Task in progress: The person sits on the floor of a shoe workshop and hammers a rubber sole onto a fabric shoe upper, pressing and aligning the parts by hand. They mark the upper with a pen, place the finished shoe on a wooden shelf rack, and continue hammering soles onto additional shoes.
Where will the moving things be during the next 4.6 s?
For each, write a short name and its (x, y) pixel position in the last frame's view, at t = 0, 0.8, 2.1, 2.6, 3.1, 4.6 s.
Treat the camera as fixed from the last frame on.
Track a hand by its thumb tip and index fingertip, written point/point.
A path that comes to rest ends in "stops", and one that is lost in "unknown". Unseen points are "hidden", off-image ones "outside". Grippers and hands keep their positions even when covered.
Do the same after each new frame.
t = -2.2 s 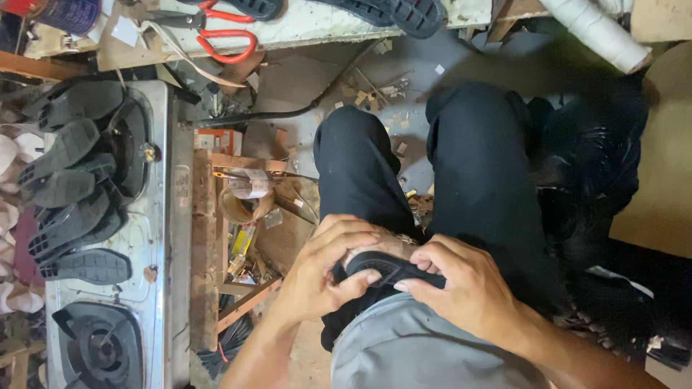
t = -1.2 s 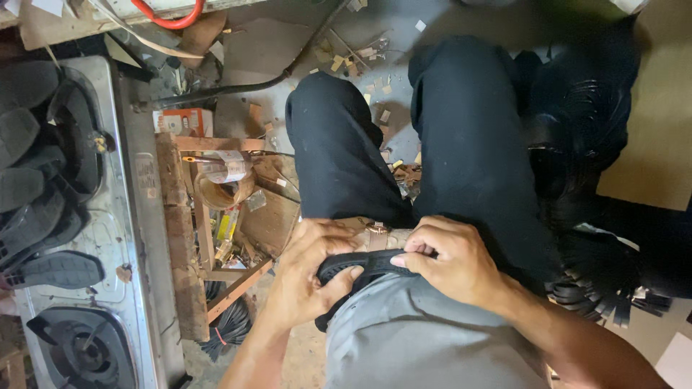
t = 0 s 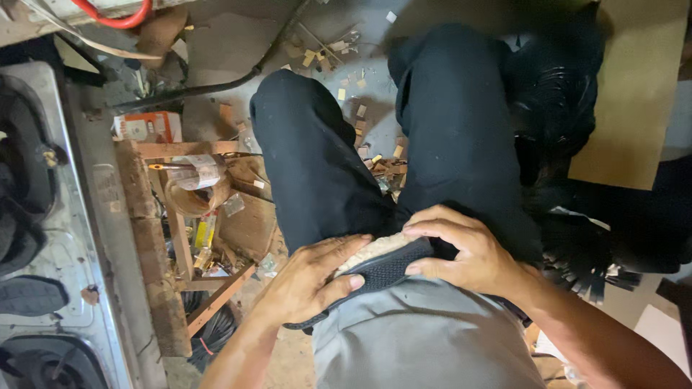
beige buckled shoe with black sole: (381, 263) (389, 271) (390, 227) (366, 243) (404, 235) (404, 217)
hammer with white-wrapped handle: outside outside outside outside (516, 70) (488, 180)
left hand: (360, 282)/(367, 239) (371, 301)/(379, 252) (365, 205)/(334, 149) (330, 165)/(345, 146) (366, 145)/(376, 133) (434, 176)/(400, 133)
right hand: (411, 269)/(408, 233) (410, 280)/(405, 254) (403, 259)/(405, 206) (446, 54)/outside (487, 73)/outside (459, 180)/(463, 192)

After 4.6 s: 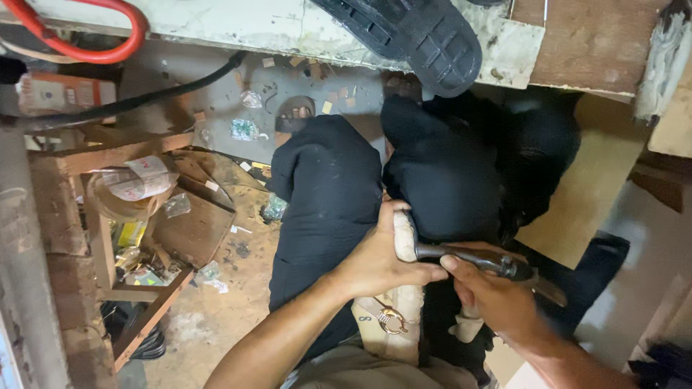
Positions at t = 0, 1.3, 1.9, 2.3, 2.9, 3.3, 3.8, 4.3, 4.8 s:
beige buckled shoe with black sole: (398, 303) (436, 383) outside outside (384, 248) (385, 240) (385, 242) (383, 240) (394, 303)
hammer with white-wrapped handle: (476, 270) outside outside (519, 377) outside (473, 371) (469, 302) (475, 269) (474, 292)
left hand: (437, 273)/(402, 203) outside/(458, 349) outside outside/(521, 388) (370, 257)/(417, 263) (373, 258)/(411, 266) (374, 266)/(408, 270) (384, 276)/(399, 259) (387, 232)/(389, 218)
right hand: (450, 264)/(449, 271) outside/(469, 355) outside (475, 388)/(475, 324) (440, 377)/(448, 352) (417, 347)/(425, 325) (432, 285)/(435, 268) (442, 258)/(433, 245) (453, 281)/(436, 267)

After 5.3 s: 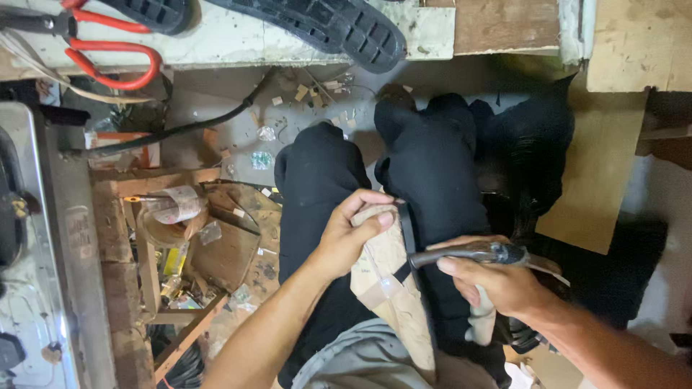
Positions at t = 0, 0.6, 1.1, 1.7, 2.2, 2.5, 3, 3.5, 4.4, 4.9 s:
beige buckled shoe with black sole: (395, 283) (393, 277) (375, 265) (379, 251) (378, 293) (384, 347) (388, 343) (386, 243) (389, 250) (389, 252)
hammer with white-wrapped handle: (484, 266) (485, 243) (483, 256) (491, 240) (481, 289) (504, 336) (480, 370) (500, 306) (493, 311) (476, 295)
left hand: (386, 218)/(389, 205) (392, 210)/(394, 199) (397, 221)/(392, 212) (397, 232)/(391, 215) (376, 310)/(377, 274) (394, 379)/(398, 345) (335, 351)/(340, 310) (375, 248)/(393, 237) (388, 280)/(395, 257) (384, 280)/(393, 253)
right hand: (445, 264)/(428, 258) (448, 243)/(431, 241) (442, 254)/(425, 239) (452, 241)/(436, 238) (453, 296)/(429, 270) (455, 347)/(436, 316) (404, 382)/(406, 301) (460, 302)/(448, 275) (450, 318)/(462, 330) (444, 291)/(457, 314)

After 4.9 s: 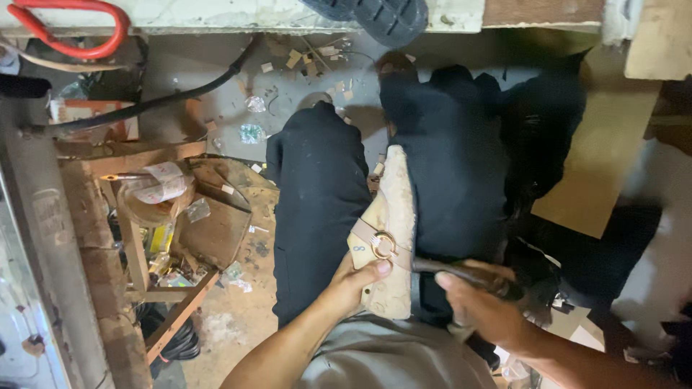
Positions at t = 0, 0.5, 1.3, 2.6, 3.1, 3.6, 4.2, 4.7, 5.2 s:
beige buckled shoe with black sole: (388, 238) (423, 252) (396, 171) (402, 171) (404, 177) (407, 181) (403, 179) (406, 175) (411, 183)
hammer with white-wrapped handle: (476, 283) (467, 290) (542, 280) (443, 200) (453, 226) (450, 200) (596, 286) (551, 293) (457, 219)
left hand: (384, 267)/(391, 238) (369, 309)/(386, 232) (326, 193)/(327, 158) (374, 209)/(365, 138) (371, 213)/(358, 151) (395, 214)/(393, 139) (388, 201)/(378, 158) (391, 205)/(380, 148) (382, 216)/(397, 148)
right hand: (444, 279)/(456, 301) (446, 309)/(450, 283) (441, 266)/(444, 253) (441, 235)/(456, 201) (449, 259)/(462, 230) (454, 240)/(467, 213) (515, 277)/(523, 256) (479, 288)/(476, 271) (446, 246)/(458, 230)

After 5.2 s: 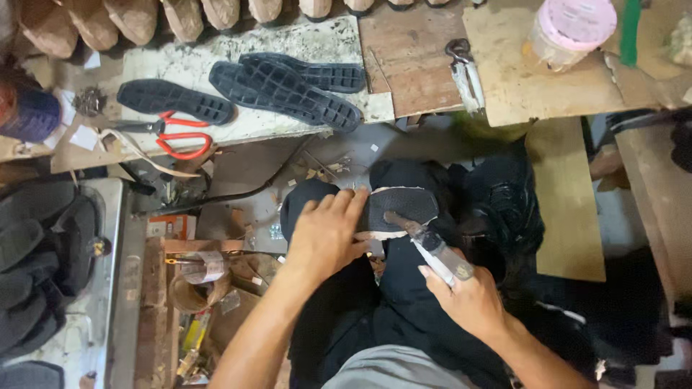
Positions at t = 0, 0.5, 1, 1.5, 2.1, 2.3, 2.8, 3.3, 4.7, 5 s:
beige buckled shoe with black sole: (378, 214) (378, 214) (365, 213) (362, 202) (366, 210) (368, 222) (363, 214) (362, 213) (330, 210) (342, 207)
hammer with white-wrapped handle: (435, 253) (556, 302) (447, 168) (419, 84) (424, 91) stops
left hand: (365, 246)/(361, 187) (345, 255)/(325, 213) (330, 214)/(326, 195) (324, 197)/(325, 199) (297, 232)/(307, 198) (334, 248)/(329, 229) (319, 229)/(321, 238) (317, 230)/(319, 238) (304, 211)/(314, 220) (325, 201)/(332, 209)
right hand: (431, 278)/(439, 264) (471, 297)/(467, 272) (443, 207)/(455, 181) (429, 111)/(428, 80) (414, 197)/(413, 170) (426, 184)/(417, 181) (425, 193)/(426, 176) (424, 195)/(425, 177) (405, 200)/(410, 181) (409, 207)/(411, 188)

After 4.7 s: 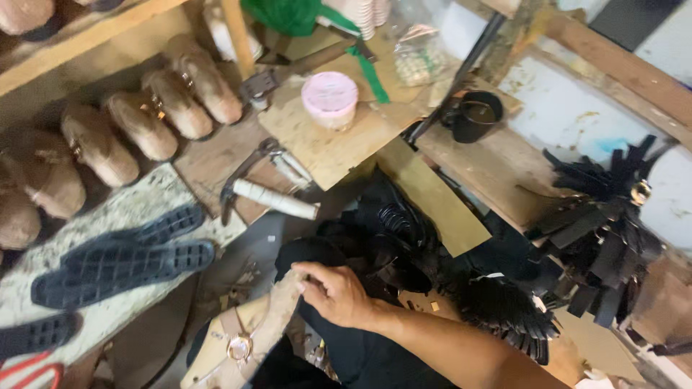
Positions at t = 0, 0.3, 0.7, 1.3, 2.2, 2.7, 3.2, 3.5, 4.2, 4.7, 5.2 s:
beige buckled shoe with black sole: (247, 337) (256, 327) (268, 319) (277, 323) (285, 333) (289, 338) (287, 329) (279, 327) (284, 327) (284, 324) (287, 320)
blue pen with white end: hidden hidden outside outside outside (385, 341) (354, 329) (323, 330) (319, 335) (325, 355) (316, 366)
left hand: (223, 355)/(242, 353) (239, 331)/(253, 330) (251, 316)/(261, 315) (284, 302)/(288, 298) (311, 294)/(304, 283) outside/(373, 385) (251, 356)/(245, 338) (239, 342)/(240, 331) (248, 353)/(244, 341) (245, 356)/(249, 339) (248, 359)/(251, 340)
right hand: (303, 287)/(297, 267) (308, 291)/(300, 274) (411, 215)/(406, 196) (633, 56)/(630, 48) (668, 17)/outside (392, 343)/(382, 328) (322, 338)/(317, 329) (289, 335)/(283, 326) (286, 338)/(275, 330) (288, 357)/(278, 348) (279, 366)/(271, 357)

